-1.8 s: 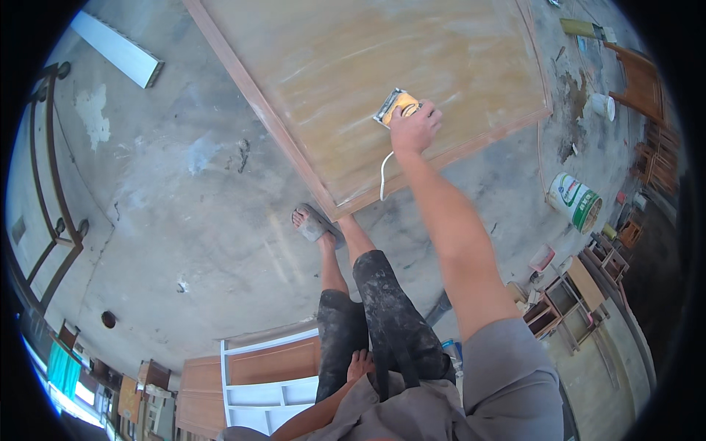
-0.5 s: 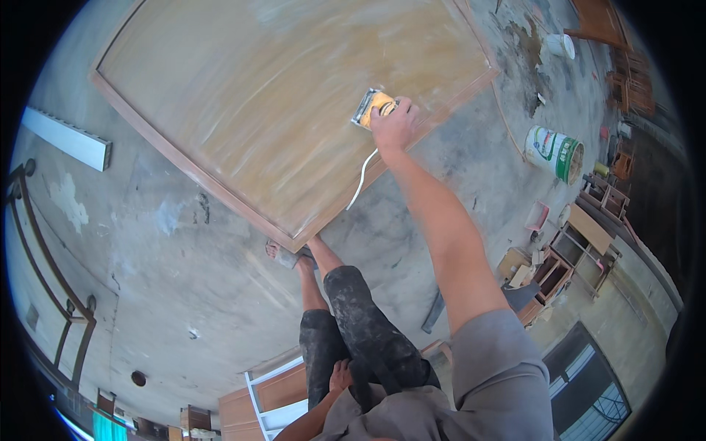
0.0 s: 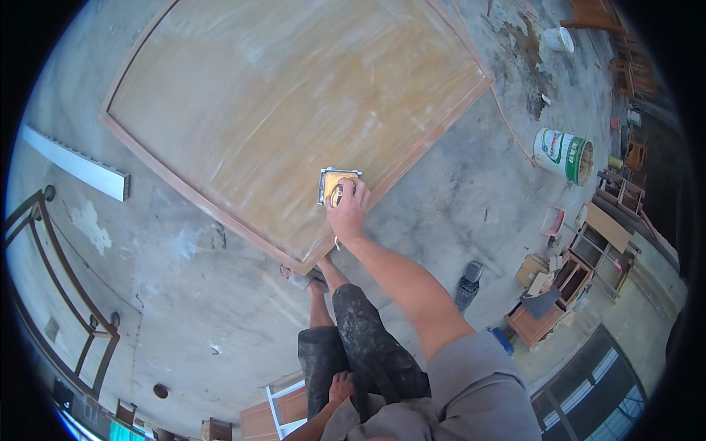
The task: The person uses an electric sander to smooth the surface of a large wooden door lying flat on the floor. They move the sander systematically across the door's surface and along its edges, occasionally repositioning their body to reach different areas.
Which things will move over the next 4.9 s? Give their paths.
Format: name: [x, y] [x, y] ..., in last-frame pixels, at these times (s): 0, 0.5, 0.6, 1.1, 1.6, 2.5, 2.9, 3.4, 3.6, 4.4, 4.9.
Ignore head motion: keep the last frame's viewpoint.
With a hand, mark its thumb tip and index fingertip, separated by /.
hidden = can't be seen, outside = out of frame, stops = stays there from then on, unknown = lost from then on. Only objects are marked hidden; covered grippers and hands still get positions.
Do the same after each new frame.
yellow electric palm sander: [339, 187] [397, 105] [376, 115] [361, 82] [278, 121] [228, 179] [191, 147] [174, 141] [196, 158] [185, 145] [163, 133]
left hand: [353, 386]/[354, 377] [355, 381]/[355, 376] [356, 381]/[355, 377] [369, 379]/[365, 373] [356, 349]/[355, 345] [258, 325]/[253, 323] [262, 321]/[258, 320] stops
right hand: [330, 200]/[343, 179] [391, 109]/[411, 94] [374, 123]/[392, 104] [359, 84]/[375, 63] [283, 134]/[283, 104] [239, 198]/[227, 179] [199, 155]/[186, 136] [181, 146]/[169, 126] [205, 169]/[193, 150] [193, 152]/[180, 135] [169, 134]/[158, 117]

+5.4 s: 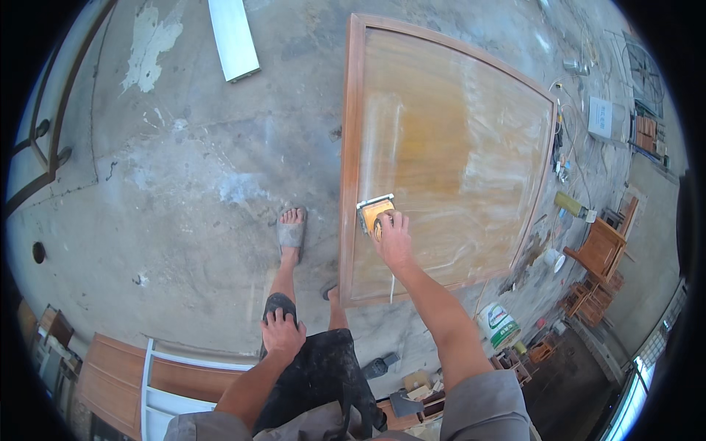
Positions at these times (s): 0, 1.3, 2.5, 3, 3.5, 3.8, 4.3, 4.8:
yellow electric palm sander: [377, 215] [357, 159] [350, 209] [355, 186] [357, 127] [347, 178] [334, 239] [330, 284]
left hand: [300, 325]/[287, 320] [303, 323]/[290, 317] [299, 328]/[286, 321] [302, 327]/[289, 321] [297, 326]/[286, 315] [336, 216]/[319, 201] [328, 235]/[311, 228] [314, 275]/[317, 274]
right hand: [373, 234]/[380, 216] [357, 172]/[366, 150] [347, 229]/[352, 209] [354, 201]/[361, 181] [359, 134]/[371, 111] [342, 191]/[357, 161] [357, 262]/[374, 236] [379, 229]/[398, 213]

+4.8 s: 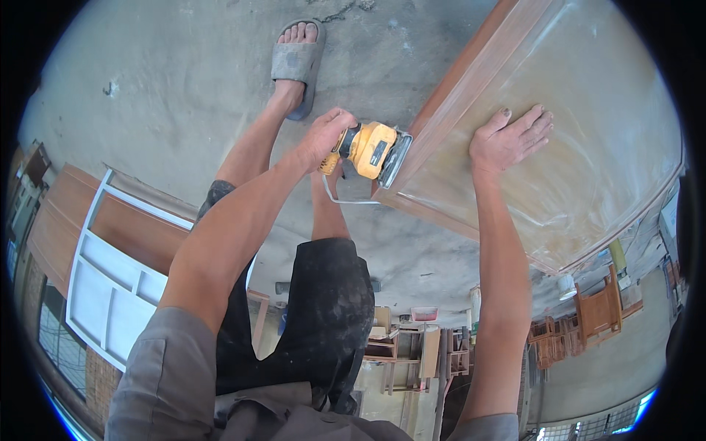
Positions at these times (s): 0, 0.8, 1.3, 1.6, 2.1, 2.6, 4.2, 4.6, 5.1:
yellow electric palm sander: [371, 150] [374, 146] [356, 171] [394, 111] [365, 150] [402, 101] [452, 7] [432, 22] outside
left hand: [353, 122]/[357, 125] [357, 115]/[358, 123] [342, 139]/[345, 150] [376, 80]/[374, 93] [352, 116]/[353, 127] [386, 69]/[384, 79] outside outside/[419, 7] outside

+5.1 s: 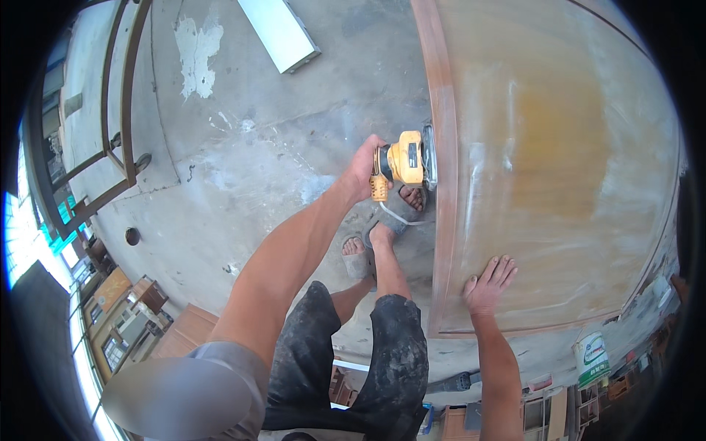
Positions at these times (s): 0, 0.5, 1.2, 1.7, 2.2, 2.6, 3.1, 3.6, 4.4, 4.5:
yellow electric palm sander: [405, 159] [395, 159] [395, 127] [395, 71] [412, 60] [416, 62] [403, 10] outside [403, 2] [415, 32]
left hand: [384, 144]/[395, 155] [378, 142]/[390, 154] [375, 112]/[389, 123] [368, 55]/[381, 66] [382, 43]/[386, 53] [389, 47]/[389, 55] outside/[378, 6] outside outside [390, 16]/[388, 24]
right hand: [476, 275]/[496, 256] [523, 165]/[552, 151] [523, 173]/[555, 157] [526, 178]/[556, 162] [538, 170]/[564, 154] [540, 171]/[565, 155] stops

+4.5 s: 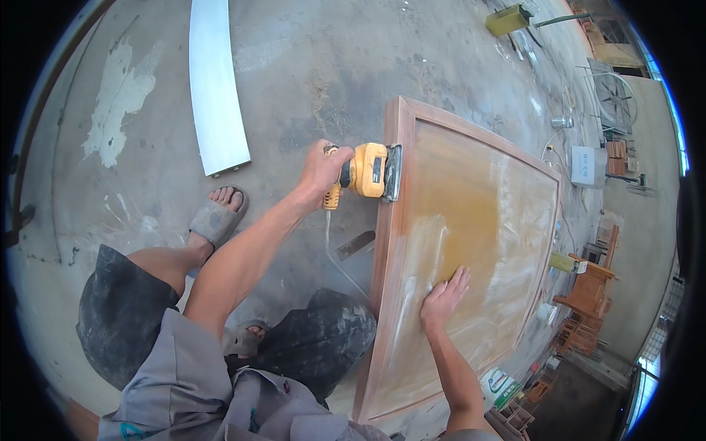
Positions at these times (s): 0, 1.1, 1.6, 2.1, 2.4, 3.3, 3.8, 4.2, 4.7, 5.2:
yellow electric palm sander: [368, 171] [356, 272] [367, 222] [362, 226] [373, 215] [413, 195] [409, 123] [419, 210] [414, 120] [420, 219]
left hand: [352, 150]/[342, 154] [343, 260]/[335, 254] [349, 205]/[341, 204] [347, 208]/[338, 206] [362, 212]/[347, 189] [421, 202]/[437, 166] [430, 122]/[438, 90] [428, 215]/[443, 179] [435, 119]/[442, 85] [423, 227]/[442, 191]
right hand: [443, 285]/[463, 269] [446, 283]/[463, 268] [445, 281]/[463, 265] [444, 283]/[462, 268] [442, 281]/[461, 266] [432, 274]/[451, 262] unknown

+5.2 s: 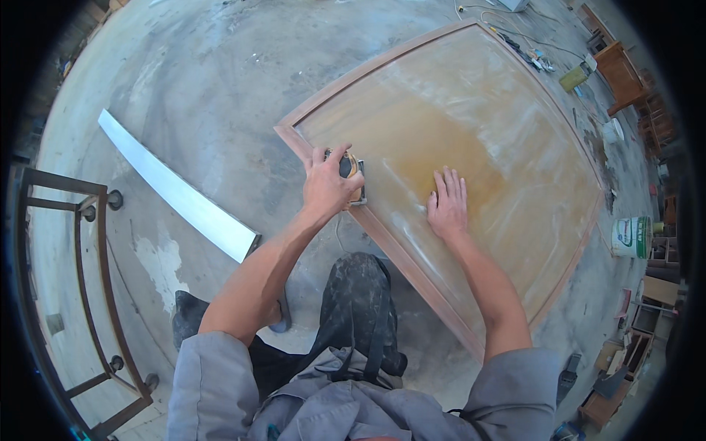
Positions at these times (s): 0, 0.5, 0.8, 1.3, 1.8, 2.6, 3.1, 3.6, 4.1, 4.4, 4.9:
yellow electric palm sander: [351, 175] [377, 203] [329, 162] [388, 212] [379, 207] [368, 193] [408, 228] [418, 275] [479, 366] [536, 389] [494, 286]
left hand: [357, 177]/[347, 145] [385, 213]/[377, 178] [338, 164]/[330, 132] [394, 228]/[393, 189] [394, 221]/[390, 184] [378, 199]/[367, 168] [406, 209]/[402, 195] [348, 201]/[340, 194] [346, 178]/[350, 184] [353, 184]/[359, 191] [364, 217]/[357, 217]
right hand: [434, 195]/[439, 172] [435, 194]/[439, 171] [432, 193]/[436, 170] [438, 192]/[442, 169] [440, 191]/[443, 168] [435, 191]/[440, 169] [400, 258]/[420, 196] [424, 288]/[437, 254] [475, 384]/[493, 366] [531, 405]/[539, 386] [500, 306]/[505, 285]

